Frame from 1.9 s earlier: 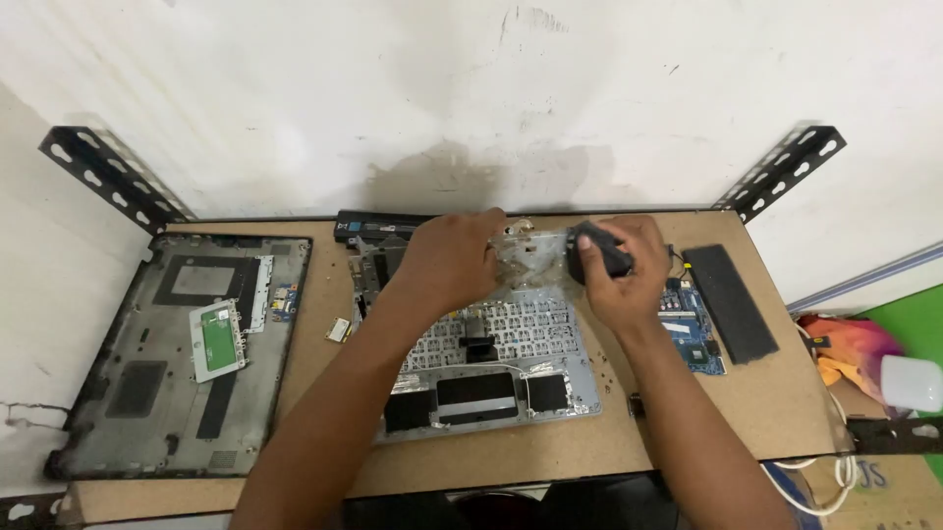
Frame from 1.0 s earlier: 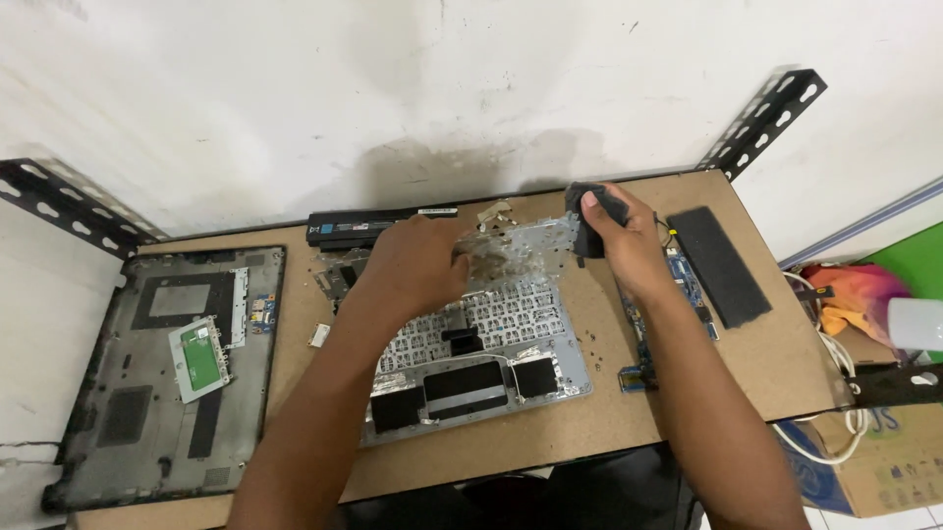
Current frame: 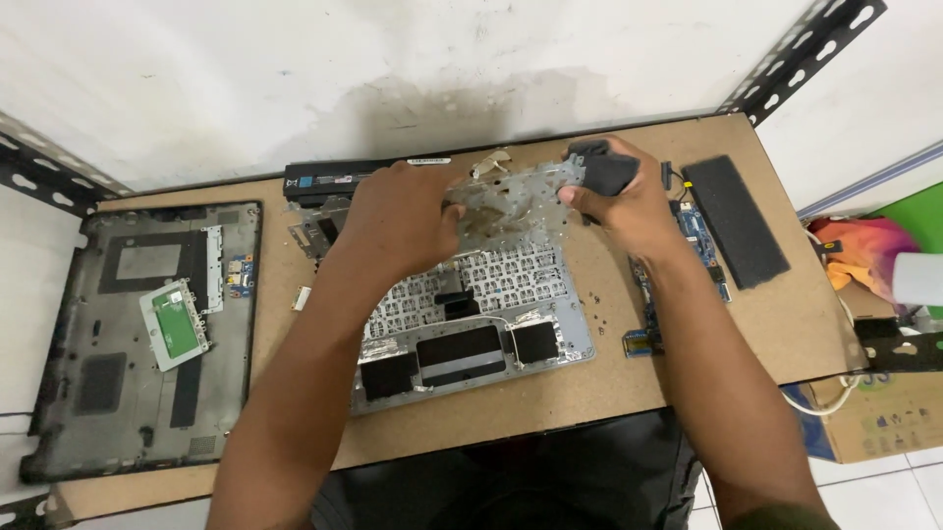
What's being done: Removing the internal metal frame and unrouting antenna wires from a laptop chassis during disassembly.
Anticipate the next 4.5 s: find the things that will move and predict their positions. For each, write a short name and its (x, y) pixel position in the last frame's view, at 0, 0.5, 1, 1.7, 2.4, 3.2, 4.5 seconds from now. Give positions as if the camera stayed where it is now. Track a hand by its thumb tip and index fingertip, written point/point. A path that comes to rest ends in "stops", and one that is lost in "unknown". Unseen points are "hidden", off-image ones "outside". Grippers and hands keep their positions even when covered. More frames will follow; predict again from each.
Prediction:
dark gray cloth: (604, 172) (668, 153) (590, 190) (582, 186) (625, 170) (560, 239) (602, 211)
left hand: (458, 208)/(455, 216) (456, 206)/(457, 206) (455, 203)/(460, 200) (454, 202)/(459, 206) (452, 202)/(463, 198) (455, 211)/(473, 192) (447, 204)/(456, 178)
right hand: (556, 196)/(569, 155) (663, 147)/(652, 149) (570, 216)/(587, 203) (558, 197)/(574, 170) (589, 194)/(604, 167) (549, 247)/(539, 232) (596, 212)/(582, 199)

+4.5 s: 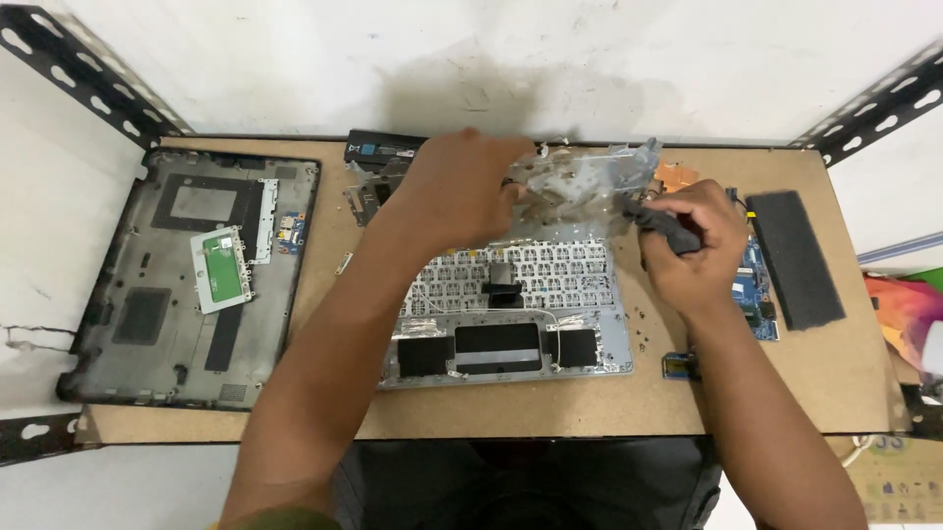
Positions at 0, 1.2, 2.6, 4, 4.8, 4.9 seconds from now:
perforated metal frame plate: (508, 194) (570, 66) (400, 10) (449, 146) (492, 215) (500, 221)
dark gray cloth: (665, 227) (655, 217) (566, 294) (598, 233) (667, 219) (668, 212)
white antenna wire: (542, 314) (560, 341) (529, 211) (616, 332) (684, 317) (688, 310)
left hand: (514, 195)/(526, 170) (505, 77)/(489, 91) outside (433, 179)/(442, 156) (309, 147)/(379, 148) (368, 166)/(402, 162)
right hand: (657, 227)/(647, 212) (628, 209)/(641, 204) (553, 297)/(516, 269) (576, 239)/(574, 224) (635, 232)/(644, 207) (639, 228)/(648, 205)

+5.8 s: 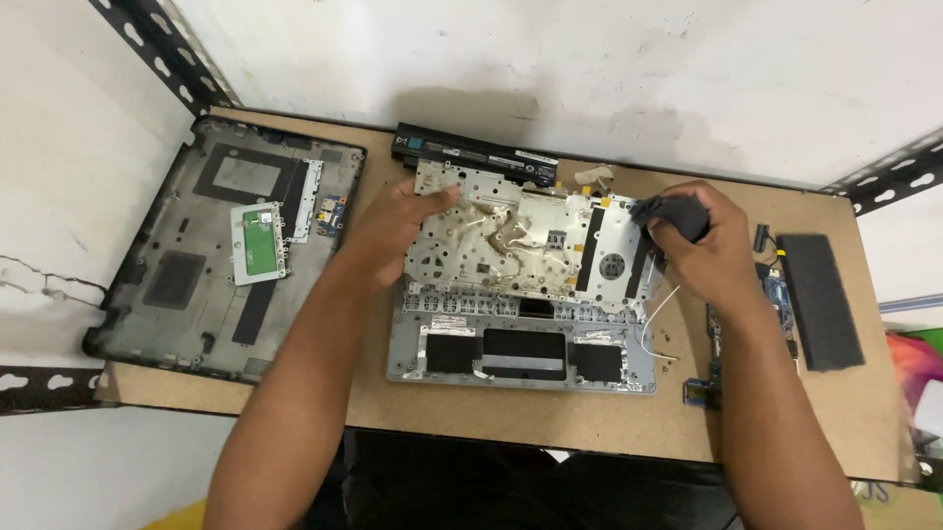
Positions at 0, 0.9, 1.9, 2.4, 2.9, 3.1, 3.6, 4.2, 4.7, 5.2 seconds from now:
dark gray cloth: (675, 216) (711, 234) (630, 236) (624, 252) (627, 243) (623, 248) (652, 243) (678, 225) (704, 218) (717, 212)
white antenna wire: (651, 317) (680, 334) (755, 238) (753, 251) (750, 258) (754, 253) (758, 265) (783, 267) (794, 251) (801, 211)
left hand: (436, 197)/(434, 196) (460, 194)/(414, 177) (427, 185)/(424, 187) (434, 190)/(416, 185) (465, 188)/(426, 178) (464, 186)/(425, 175) (441, 191)/(429, 183) (443, 193)/(436, 189) stops
right hand: (655, 228)/(655, 203) (702, 229)/(703, 217) (643, 243)/(621, 214) (632, 249)/(608, 231) (633, 242)/(611, 219) (634, 241)/(607, 226) (646, 236)/(626, 219) (654, 223)/(661, 200) (686, 216)/(689, 198) (696, 212)/(703, 195)

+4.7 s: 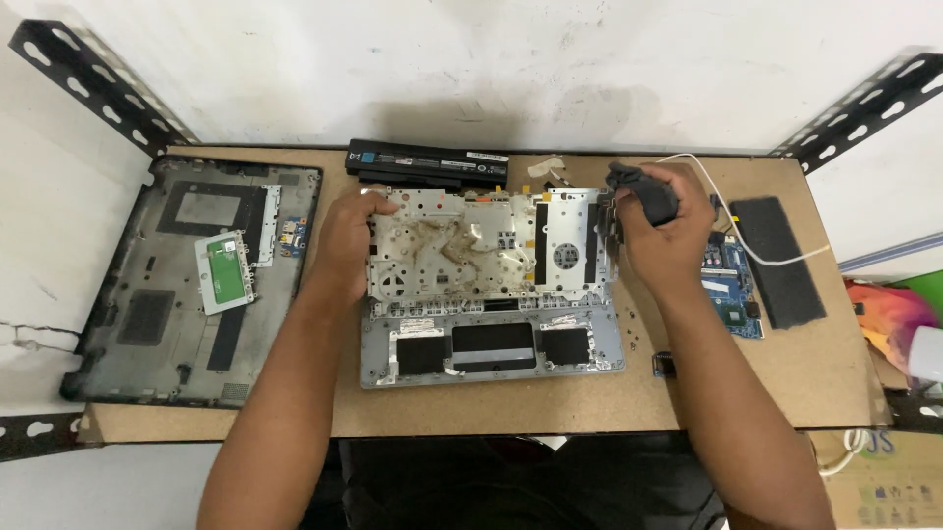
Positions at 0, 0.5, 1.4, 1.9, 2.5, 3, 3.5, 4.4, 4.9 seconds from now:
dark gray cloth: (645, 193) (656, 186) (638, 190) (602, 205) stops
white antenna wire: (728, 213) (731, 175) (653, 193) (503, 222) (507, 222) (505, 219) (497, 215) stops
left hand: (393, 199)/(390, 193) (396, 199)/(392, 195) (393, 201)/(391, 193) (392, 199)/(391, 194) (411, 203)/(383, 179) (438, 239)/(408, 206) (426, 212)/(406, 204) (421, 203)/(414, 202) (426, 212)/(411, 200)
right hand: (629, 194)/(628, 176) (639, 189)/(640, 172) (619, 195)/(614, 171) (588, 199)/(580, 175) (579, 209)/(581, 182) stops

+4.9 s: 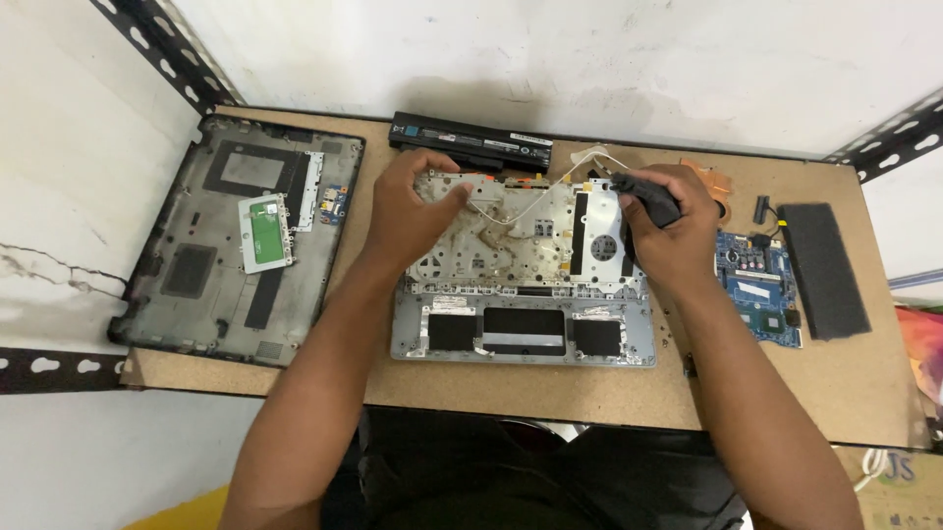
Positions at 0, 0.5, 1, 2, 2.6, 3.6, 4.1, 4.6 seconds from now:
dark gray cloth: (650, 199) (651, 197) (650, 196) (571, 234) (627, 189) stops
white antenna wire: (533, 203) (534, 201) (532, 197) (534, 201) (534, 195) (568, 188) stops
left hand: (466, 187)/(452, 175) (465, 185)/(455, 173) (459, 179)/(445, 160) (458, 188)/(446, 176) (458, 183)/(444, 177) (448, 170)/(439, 174) (437, 165)/(432, 171) (506, 184)/(499, 177)
right hand: (625, 193)/(631, 173) (627, 189)/(632, 170) (627, 190)/(632, 171) (568, 238)/(562, 223) (608, 181)/(618, 187) (606, 186)/(615, 173) stops

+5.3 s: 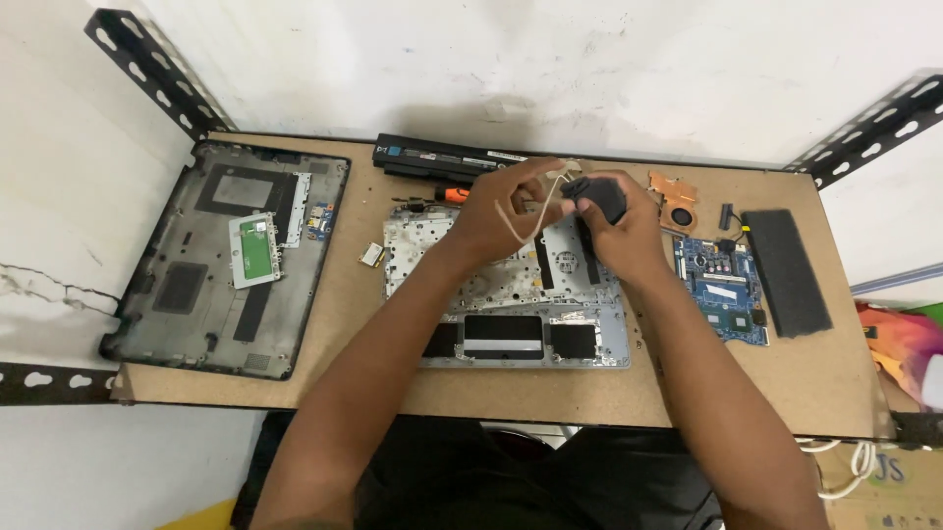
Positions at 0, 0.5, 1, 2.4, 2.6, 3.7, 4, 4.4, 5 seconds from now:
dark gray cloth: (598, 197) (622, 180) (601, 187) (587, 208) (586, 210) stops
white antenna wire: (536, 221) (509, 216) (525, 235) (528, 235) (530, 237) (515, 228) stops
left hand: (566, 207)/(564, 163) (538, 204)/(540, 200) (543, 217)/(549, 215) (552, 227)/(572, 205) (551, 225)/(568, 200) (538, 209)/(560, 189) (536, 213)/(558, 196) (533, 214)/(560, 198) (529, 215)/(550, 183)
right hand: (585, 200)/(584, 181) (614, 180)/(614, 154) (597, 185)/(592, 151) (572, 211)/(579, 168) (579, 207)/(581, 170) (591, 202)/(594, 170) (582, 216)/(592, 179) (576, 209)/(588, 176) (568, 219)/(583, 177)

